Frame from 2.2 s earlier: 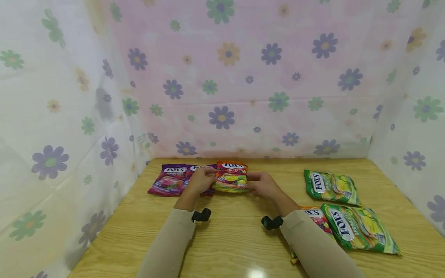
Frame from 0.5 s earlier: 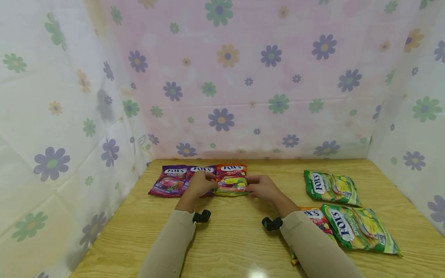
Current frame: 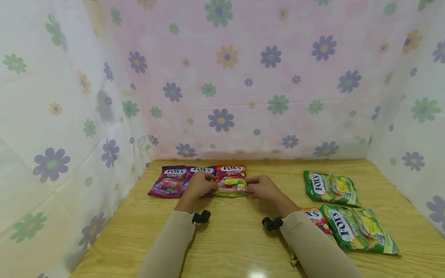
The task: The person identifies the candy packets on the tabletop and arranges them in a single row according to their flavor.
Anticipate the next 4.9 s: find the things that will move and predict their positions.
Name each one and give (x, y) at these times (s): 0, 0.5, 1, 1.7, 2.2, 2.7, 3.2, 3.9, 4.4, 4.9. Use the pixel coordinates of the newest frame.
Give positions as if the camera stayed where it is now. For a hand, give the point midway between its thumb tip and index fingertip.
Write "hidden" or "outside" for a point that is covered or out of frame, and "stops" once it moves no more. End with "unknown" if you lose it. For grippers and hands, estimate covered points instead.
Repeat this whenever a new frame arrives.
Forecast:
orange Fox's Fruits candy packet: (319, 222) (319, 222) (319, 222) (319, 222) (319, 222) (319, 222) (311, 234) (300, 226) (294, 224) (293, 222)
left hand: (214, 182) (214, 178) (222, 177) (254, 193) (274, 203) (277, 209) (278, 210) (270, 201) (267, 197) (274, 202)
right hand: (240, 183) (242, 177) (248, 175) (276, 189) (286, 195) (287, 199) (286, 199) (286, 201) (284, 198) (286, 193)

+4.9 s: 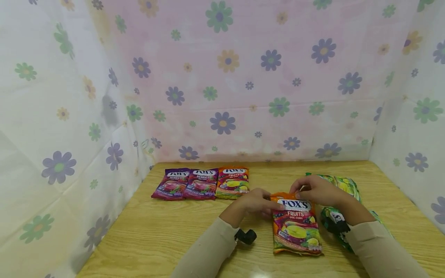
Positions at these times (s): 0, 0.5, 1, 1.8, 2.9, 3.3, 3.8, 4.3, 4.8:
orange Fox's Fruits candy packet: (296, 224) (291, 218) (284, 208) (282, 199) (281, 175) (278, 168) (274, 164) (269, 168) (268, 173)
left hand: (276, 204) (274, 202) (267, 195) (265, 186) (266, 181) (263, 176) (256, 172) (252, 174) (251, 178)
right hand: (288, 195) (285, 184) (286, 189) (285, 191) (287, 173) (284, 176) (285, 172) (282, 175) (282, 180)

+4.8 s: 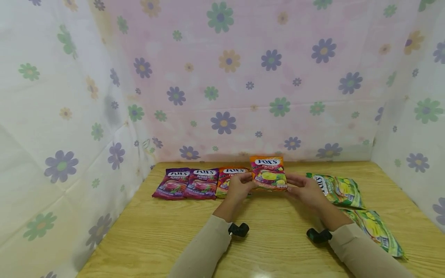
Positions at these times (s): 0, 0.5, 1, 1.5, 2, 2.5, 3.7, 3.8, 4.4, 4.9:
orange Fox's Fruits candy packet: (268, 173) (267, 178) (266, 182) stops
left hand: (252, 178) (250, 181) (249, 184) (250, 185) (250, 187) (250, 188) (250, 189) (250, 189) (281, 187) (305, 191)
right hand: (282, 180) (280, 184) (278, 187) (278, 186) (278, 187) (278, 188) (277, 187) (279, 185) (307, 170) (334, 166)

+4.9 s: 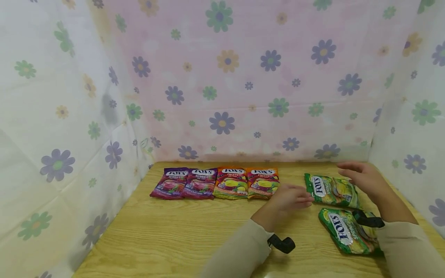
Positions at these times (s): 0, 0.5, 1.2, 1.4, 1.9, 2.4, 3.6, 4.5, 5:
green Fox's candy packet: (332, 191) (332, 191) (331, 192) (328, 191) (325, 192) (318, 181) (306, 172) (300, 179) (299, 182)
left hand: (303, 191) (306, 197) (305, 196) (302, 194) (301, 193) (291, 180) (277, 166) (269, 169) (269, 170)
right hand: (332, 166) (342, 174) (343, 176) (343, 177) (339, 181) (331, 177) (316, 176) (311, 183) (311, 185)

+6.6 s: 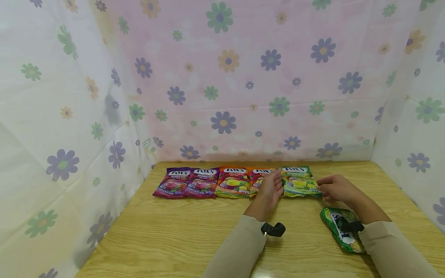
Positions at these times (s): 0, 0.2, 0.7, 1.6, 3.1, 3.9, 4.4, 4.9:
green Fox's candy packet: (346, 232) (346, 232) (346, 232) (346, 232) (353, 222) (354, 222) (351, 201) (338, 180)
left hand: (276, 169) (277, 169) (280, 171) (321, 209) (321, 219) (321, 218) (320, 207) (312, 186)
right hand: (313, 184) (312, 185) (313, 186) (338, 191) (356, 212) (361, 218) (357, 195) (346, 174)

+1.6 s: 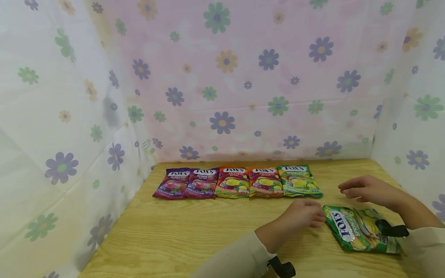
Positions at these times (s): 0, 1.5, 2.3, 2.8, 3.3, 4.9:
green Fox's candy packet: (360, 230) (351, 221) (352, 222) (349, 201) (337, 180) hidden
left hand: (320, 209) (320, 218) (321, 218) (320, 206) (312, 185) unknown
right hand: (337, 190) (356, 210) (360, 216) (356, 194) (345, 173) unknown

